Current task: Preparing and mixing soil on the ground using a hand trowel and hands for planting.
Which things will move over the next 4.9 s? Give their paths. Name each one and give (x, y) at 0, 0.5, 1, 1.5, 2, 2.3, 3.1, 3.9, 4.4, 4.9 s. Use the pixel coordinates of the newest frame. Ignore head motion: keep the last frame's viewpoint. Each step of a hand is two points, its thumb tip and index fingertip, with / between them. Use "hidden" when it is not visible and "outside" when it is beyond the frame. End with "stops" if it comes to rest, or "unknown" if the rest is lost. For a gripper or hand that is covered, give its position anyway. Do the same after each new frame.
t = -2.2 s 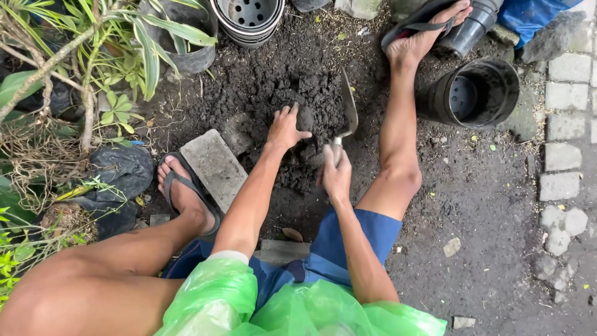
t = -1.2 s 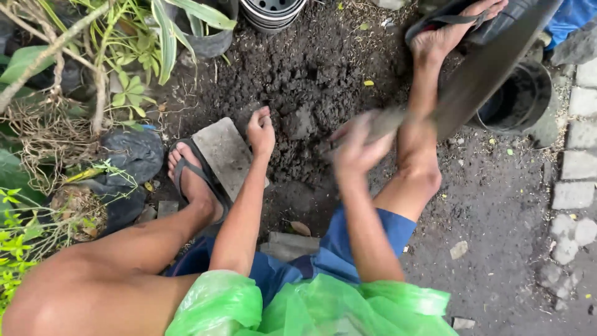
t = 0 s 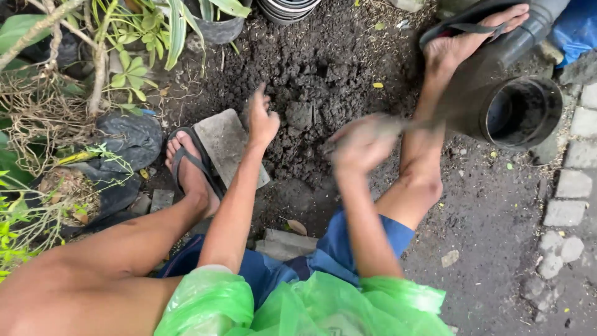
metal hand trowel: (448, 112) (422, 63) (380, 72) (369, 84) (365, 93) (309, 143) (398, 103) (335, 121) (371, 108) (349, 109)
dark soil clod: (298, 115) (298, 123) (293, 120) (291, 122) (299, 130) stops
left hand: (272, 116)/(263, 83) (289, 131)/(289, 109) (285, 128)/(288, 113) (284, 130)/(289, 124) (253, 113)/(255, 102) (238, 117)/(239, 102) (232, 132)/(231, 113) (232, 132)/(230, 112) (231, 135)/(229, 116) (232, 131)/(229, 109)
right hand: (378, 122)/(358, 126) (375, 96)/(361, 118) (343, 102)/(333, 121) (337, 117)/(328, 135) (333, 124)/(327, 142) (299, 163)/(298, 178) (358, 123)/(340, 142) (316, 145)/(306, 164) (341, 132)/(328, 158) (321, 141)/(314, 158)

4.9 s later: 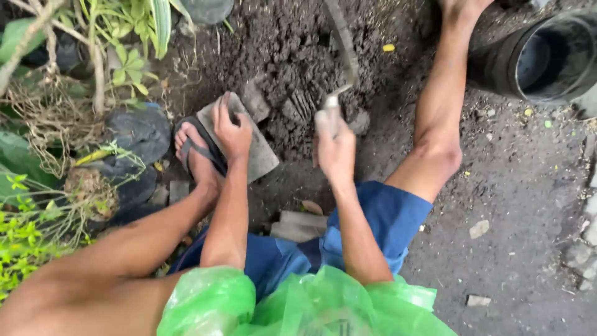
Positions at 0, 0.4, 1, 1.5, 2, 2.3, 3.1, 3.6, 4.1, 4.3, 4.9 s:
metal hand trowel: (350, 77) (326, 105) (412, 119) (378, 118) (356, 118) (358, 118) (334, 90) (328, 91) (316, 92) (380, 42) (321, 94)
dark soil clod: (298, 106) (298, 106) (302, 100) (304, 98) (300, 91) (301, 95) (294, 95) stops
left hand: (235, 116)/(229, 93) (255, 109)/(243, 93) (303, 115)/(298, 91) (289, 78)/(292, 91) (305, 103)/(288, 82) (280, 111)/(297, 73) (264, 96)/(261, 91) (226, 99)/(220, 92) (230, 115)/(222, 101) stops
right hand: (322, 115)/(317, 135) (320, 138)/(319, 157) (392, 142)/(375, 163) (364, 144)/(356, 159) (344, 148)/(341, 152) (348, 150)/(338, 155) (324, 120)/(315, 144) (311, 120)/(311, 122) (302, 125)/(307, 135) (338, 87)/(324, 103) (302, 128)/(307, 134)

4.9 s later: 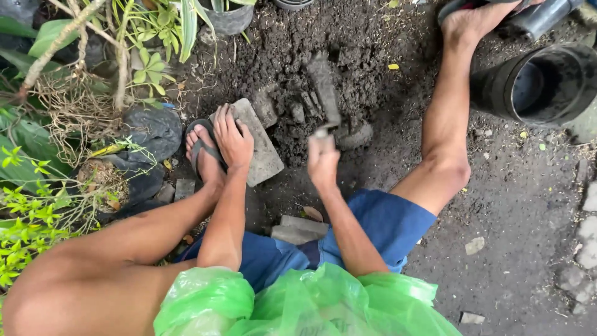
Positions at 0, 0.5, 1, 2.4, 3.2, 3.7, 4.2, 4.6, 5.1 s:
metal hand trowel: (328, 107) (307, 135) (312, 137) (400, 131) (363, 113) (345, 134) (505, 81) (364, 111) (345, 141)
rounded dark soil clod: (355, 135) (355, 135) (355, 135) (355, 135) (355, 135) (355, 135) (355, 135) (355, 135) (334, 112)
left hand: (236, 120)/(233, 107) (235, 121)/(231, 108) (235, 127)/(232, 114) (329, 136)/(343, 99) (314, 119)/(324, 102) (306, 124)/(321, 101) (311, 120)/(324, 108) (318, 123)/(326, 105) (321, 110)/(313, 98)
right hand: (309, 138)/(312, 143) (303, 159)/(307, 175) (309, 166)/(308, 177) (387, 150)/(367, 169) (335, 140)/(329, 151) (321, 167)/(321, 170) (407, 81)/(403, 89) (337, 145)/(339, 146) (320, 173)/(322, 175)

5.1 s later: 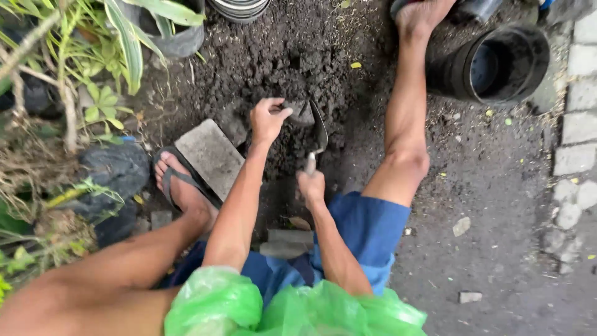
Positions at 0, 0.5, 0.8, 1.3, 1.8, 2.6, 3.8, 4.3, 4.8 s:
metal hand trowel: (320, 138) (390, 104) (329, 114) (313, 143) (411, 77) (305, 142) (299, 153) (361, 128) (380, 76)
rounded dark soil clod: (300, 113) (298, 115) (297, 118) (294, 117) (294, 121) (286, 120) (281, 139) (278, 135) (278, 135)
left hand: (291, 112)/(282, 101) (287, 113)/(280, 106) (289, 115)/(280, 107) (286, 112)/(278, 104) (284, 116)/(277, 111) (282, 111)/(274, 106) (279, 122)/(275, 119) (260, 106)/(262, 112) (213, 106)/(208, 93)
right hand: (300, 174)/(303, 175) (330, 111)/(327, 119) (304, 151)/(302, 156) (295, 180)/(299, 178) (340, 101)/(345, 92) (286, 182)/(286, 184) (278, 189)/(282, 190) (307, 146)/(306, 151) (316, 118)/(314, 129)

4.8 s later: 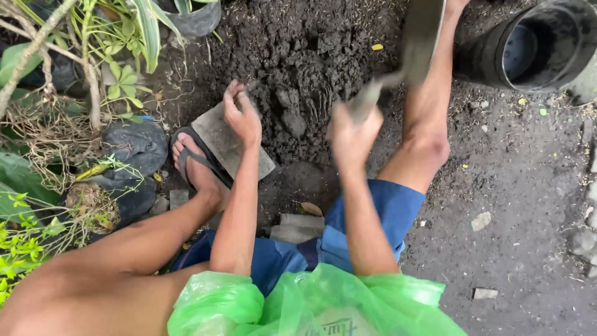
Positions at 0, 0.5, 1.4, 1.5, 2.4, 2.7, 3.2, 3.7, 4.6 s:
metal hand trowel: (412, 63) (382, 94) (363, 109) (366, 95) (405, 105) (365, 74) (357, 92) (345, 103) (319, 126)
rounded dark soil clod: (293, 120) (294, 137) (327, 104) (327, 103) (314, 104) (310, 110) (303, 116) (304, 117) (297, 116)
left hand: (239, 93)/(234, 80) (299, 144)/(284, 127) (316, 102)/(302, 95) (315, 101)/(297, 89) (299, 103)/(289, 102) (298, 107)/(290, 106) (297, 111)/(289, 109) (298, 114)/(290, 112) (290, 114)/(286, 111)
right hand: (341, 107)/(338, 118) (352, 147)/(353, 153) (345, 154)/(345, 159) (351, 144)/(356, 139) (353, 98)/(361, 98) (340, 122)/(340, 116) (333, 140)/(330, 138) (322, 154)/(320, 159) (311, 152)/(305, 169)

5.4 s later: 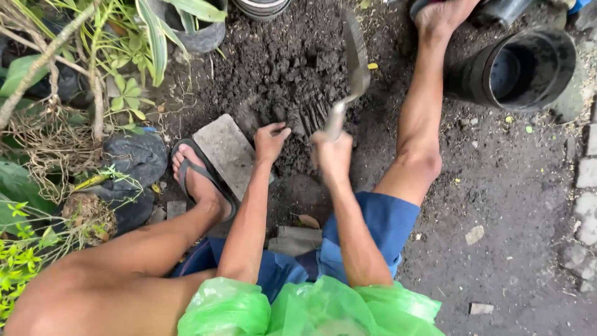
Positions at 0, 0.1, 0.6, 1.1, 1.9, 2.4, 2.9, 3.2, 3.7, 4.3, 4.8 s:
metal hand trowel: (356, 82) (393, 62) (367, 100) (334, 145) (355, 127) (326, 115) (337, 146) (372, 147) (344, 133) (349, 142) (351, 157)
rounded dark soil clod: (294, 125) (293, 127) (288, 135) hidden hidden hidden hidden hidden hidden hidden hidden
left hand: (286, 130)/(282, 125) (284, 131)/(280, 126) (252, 125)/(254, 116) (250, 127)/(243, 111) (299, 123)/(278, 108) (297, 132)/(289, 122) (296, 128)/(288, 121) (301, 134)/(286, 122) (305, 139)/(285, 125) (303, 155)/(278, 139) (337, 180)/(317, 154)
right hand: (316, 140)/(315, 146) (328, 121)/(328, 135) (316, 143)/(319, 149) (309, 170)/(310, 175) (348, 160)/(345, 158) (345, 140)/(352, 130) (334, 164)/(339, 172) (367, 173)/(377, 177) (343, 156)/(356, 157) (354, 164)/(356, 170) (360, 177)/(370, 177)

